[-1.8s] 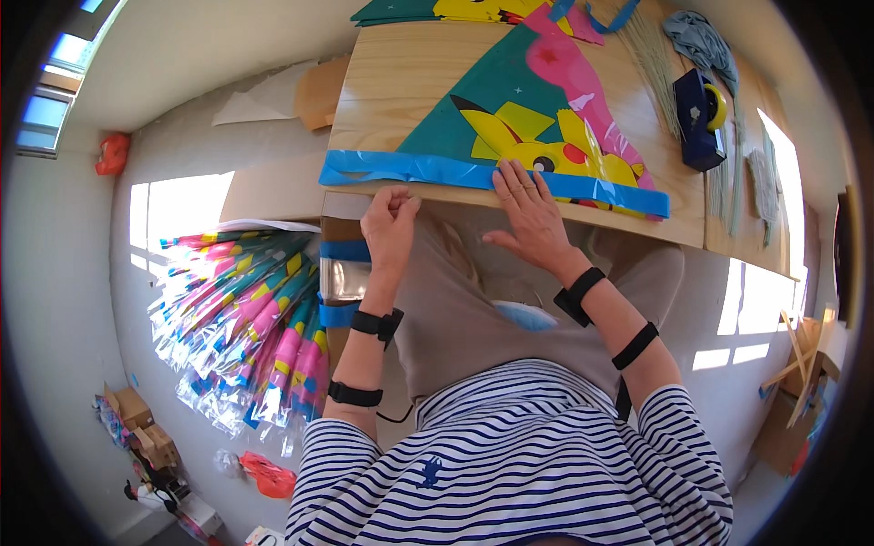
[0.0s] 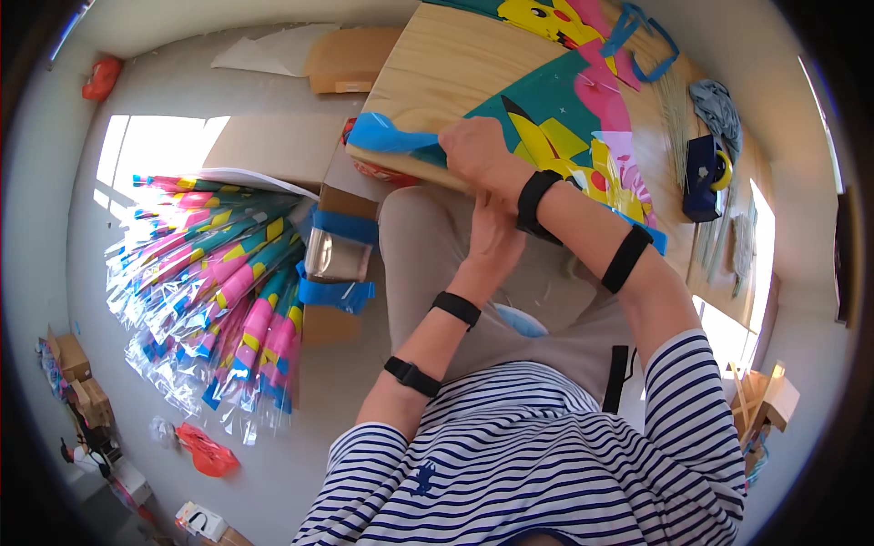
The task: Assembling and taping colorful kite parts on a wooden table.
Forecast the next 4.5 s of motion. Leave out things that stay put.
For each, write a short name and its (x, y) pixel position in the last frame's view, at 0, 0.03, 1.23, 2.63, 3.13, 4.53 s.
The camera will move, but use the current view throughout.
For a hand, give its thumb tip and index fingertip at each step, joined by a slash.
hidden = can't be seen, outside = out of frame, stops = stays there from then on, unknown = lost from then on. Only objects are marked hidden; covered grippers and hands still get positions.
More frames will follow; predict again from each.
blue ribbon kite tail: (426, 141) (431, 139) (560, 176) (562, 175) (600, 201) (570, 200)
left hand: (525, 210)/(529, 185) (524, 210)/(528, 187) (503, 207)/(510, 189) (505, 210)/(509, 191) (499, 207)/(507, 190) (507, 211)/(512, 194)
right hand: (452, 150)/(451, 147) (456, 143)/(454, 141) (609, 171)/(606, 182) (622, 162)/(622, 156) (711, 242)/(712, 235) (522, 173)/(524, 163)

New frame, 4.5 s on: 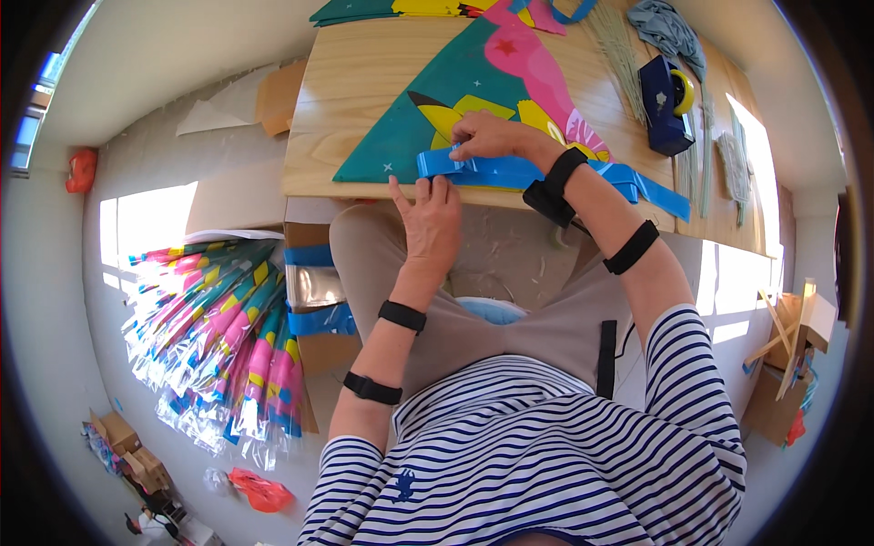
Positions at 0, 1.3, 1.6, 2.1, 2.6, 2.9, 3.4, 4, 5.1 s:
blue ribbon kite tail: (512, 172) (533, 182) (564, 184) (557, 184) (557, 185) (555, 184) (553, 185) (555, 186) (526, 178)
left hand: (446, 203)/(447, 185) (446, 204)/(446, 186) (445, 204)/(446, 187) (437, 209)/(444, 183) (421, 217)/(441, 192) (409, 195)/(404, 179) (430, 168)/(416, 163) (435, 168)/(442, 162) (456, 169)/(438, 163)
right hand: (455, 160)/(458, 149) (476, 156)/(496, 170) (477, 165)/(494, 163) (475, 169)/(489, 167) (473, 169)/(485, 166) (473, 169)/(486, 166) (470, 169)/(485, 166) (470, 170)/(484, 167) (531, 176)/(540, 169)

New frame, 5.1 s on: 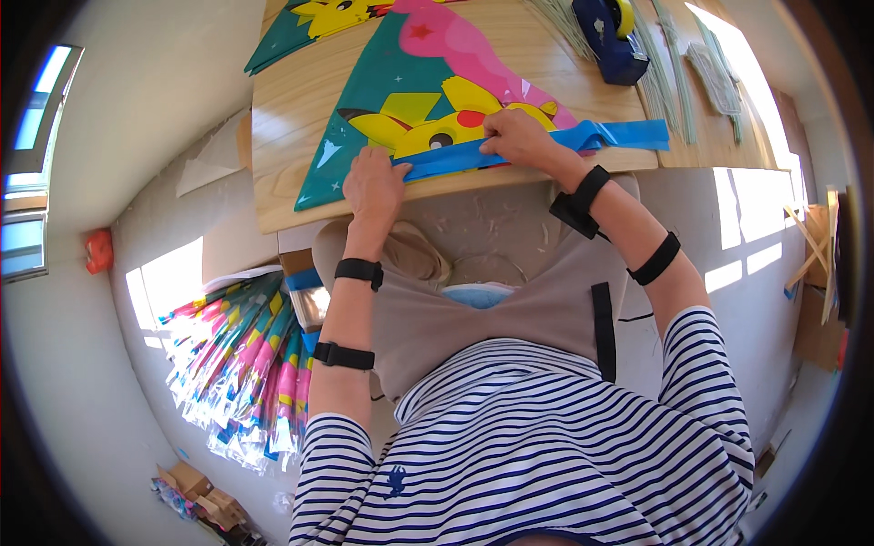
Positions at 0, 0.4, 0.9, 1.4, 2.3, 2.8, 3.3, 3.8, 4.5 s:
blue ribbon kite tail: (478, 154) (478, 155) (477, 157) (478, 156) (511, 147) (528, 146) (511, 148) (468, 153) (473, 150)
left hand: (407, 167)/(387, 166) (403, 167)/(386, 171) (375, 185)/(370, 176) (373, 178)/(374, 167) (494, 191)/(492, 164) (499, 195)/(504, 156) (505, 196)/(515, 153) stops
right hand: (483, 151)/(492, 141) (491, 149)/(500, 141) (493, 151)/(501, 141) (492, 151)/(499, 142) (544, 154)/(543, 135) (673, 154)/(678, 149) (623, 117)/(627, 123) (461, 120)/(481, 124) (547, 140)/(542, 129)

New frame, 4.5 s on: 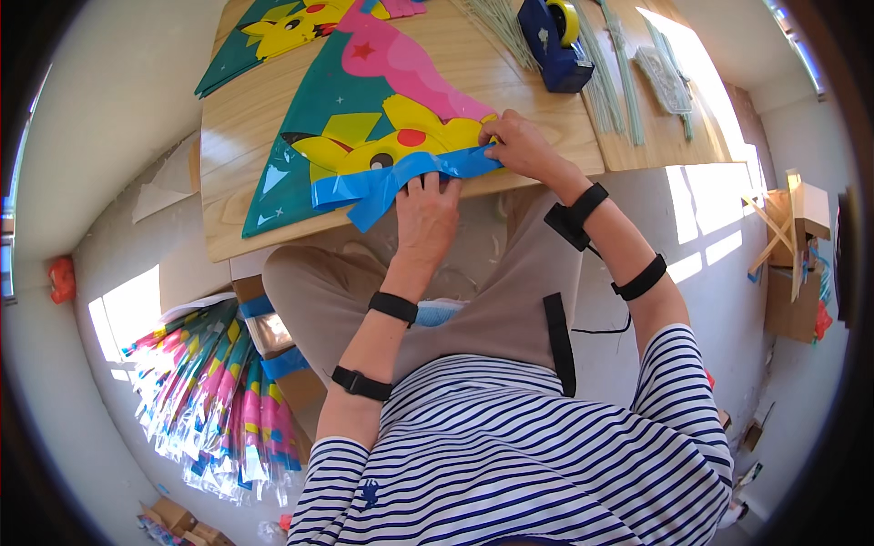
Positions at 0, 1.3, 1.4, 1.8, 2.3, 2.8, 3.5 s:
left hand: (451, 208)/(457, 174) (448, 207)/(455, 173) (448, 203)/(447, 172) (403, 177)/(385, 164) (339, 169)/(340, 169) (333, 172)/(328, 173) (336, 195)/(330, 179)
right hand: (491, 153)/(486, 142) (481, 182)/(471, 153) stops

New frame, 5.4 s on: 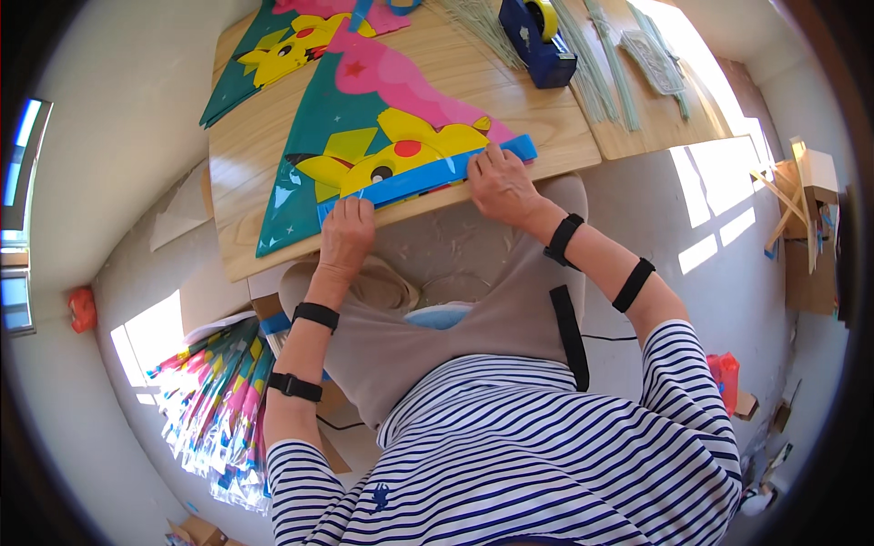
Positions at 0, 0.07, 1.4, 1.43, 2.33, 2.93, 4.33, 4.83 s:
blue ribbon kite tail: (426, 176) (427, 174) (417, 175) (418, 175) hidden hidden (529, 146) (532, 150)
left hand: (363, 216)/(362, 210) (362, 216)/(362, 210) (356, 217)/(359, 209) (355, 216)/(357, 207) (347, 191)/(342, 186) (417, 215)/(414, 175) unknown
right hand: (479, 184)/(480, 167) (478, 184)/(480, 167) (482, 165)/(482, 161) (484, 164)/(483, 160) (493, 151)/(490, 146) (494, 151)/(490, 148) (537, 148)/(525, 134) (539, 143)/(533, 135)

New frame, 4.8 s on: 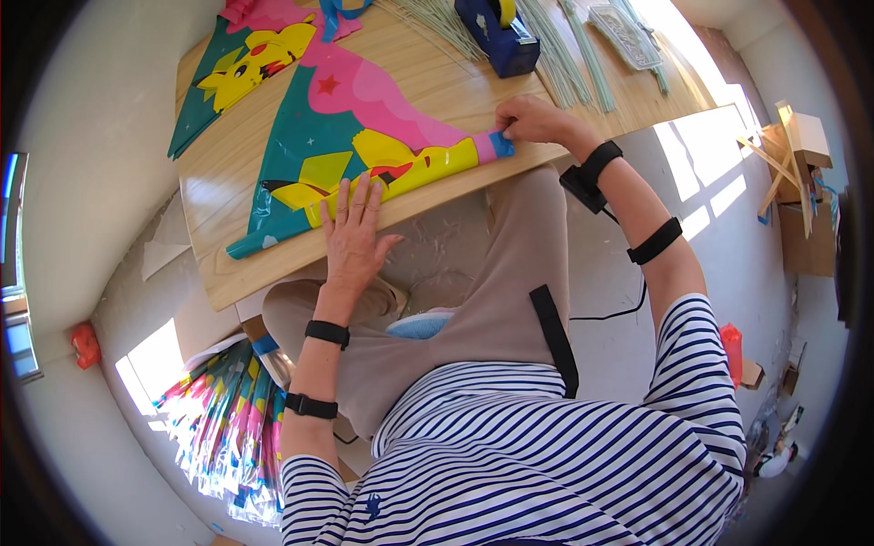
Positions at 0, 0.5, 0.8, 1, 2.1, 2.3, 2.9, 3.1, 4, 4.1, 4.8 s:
thin pale kite rod: hidden hidden hidden hidden hidden hidden hidden hidden (608, 112) (613, 136) (626, 202)
right hand: (508, 135)/(502, 128) (508, 129)/(501, 124) (509, 128)/(503, 121) (423, 203)/(419, 152) (440, 209)/(431, 151) (439, 212)/(429, 152) (520, 96)/(532, 87) (596, 90)/(597, 86) (623, 156)/(621, 158) (626, 172)/(625, 178) (627, 257)/(621, 250)

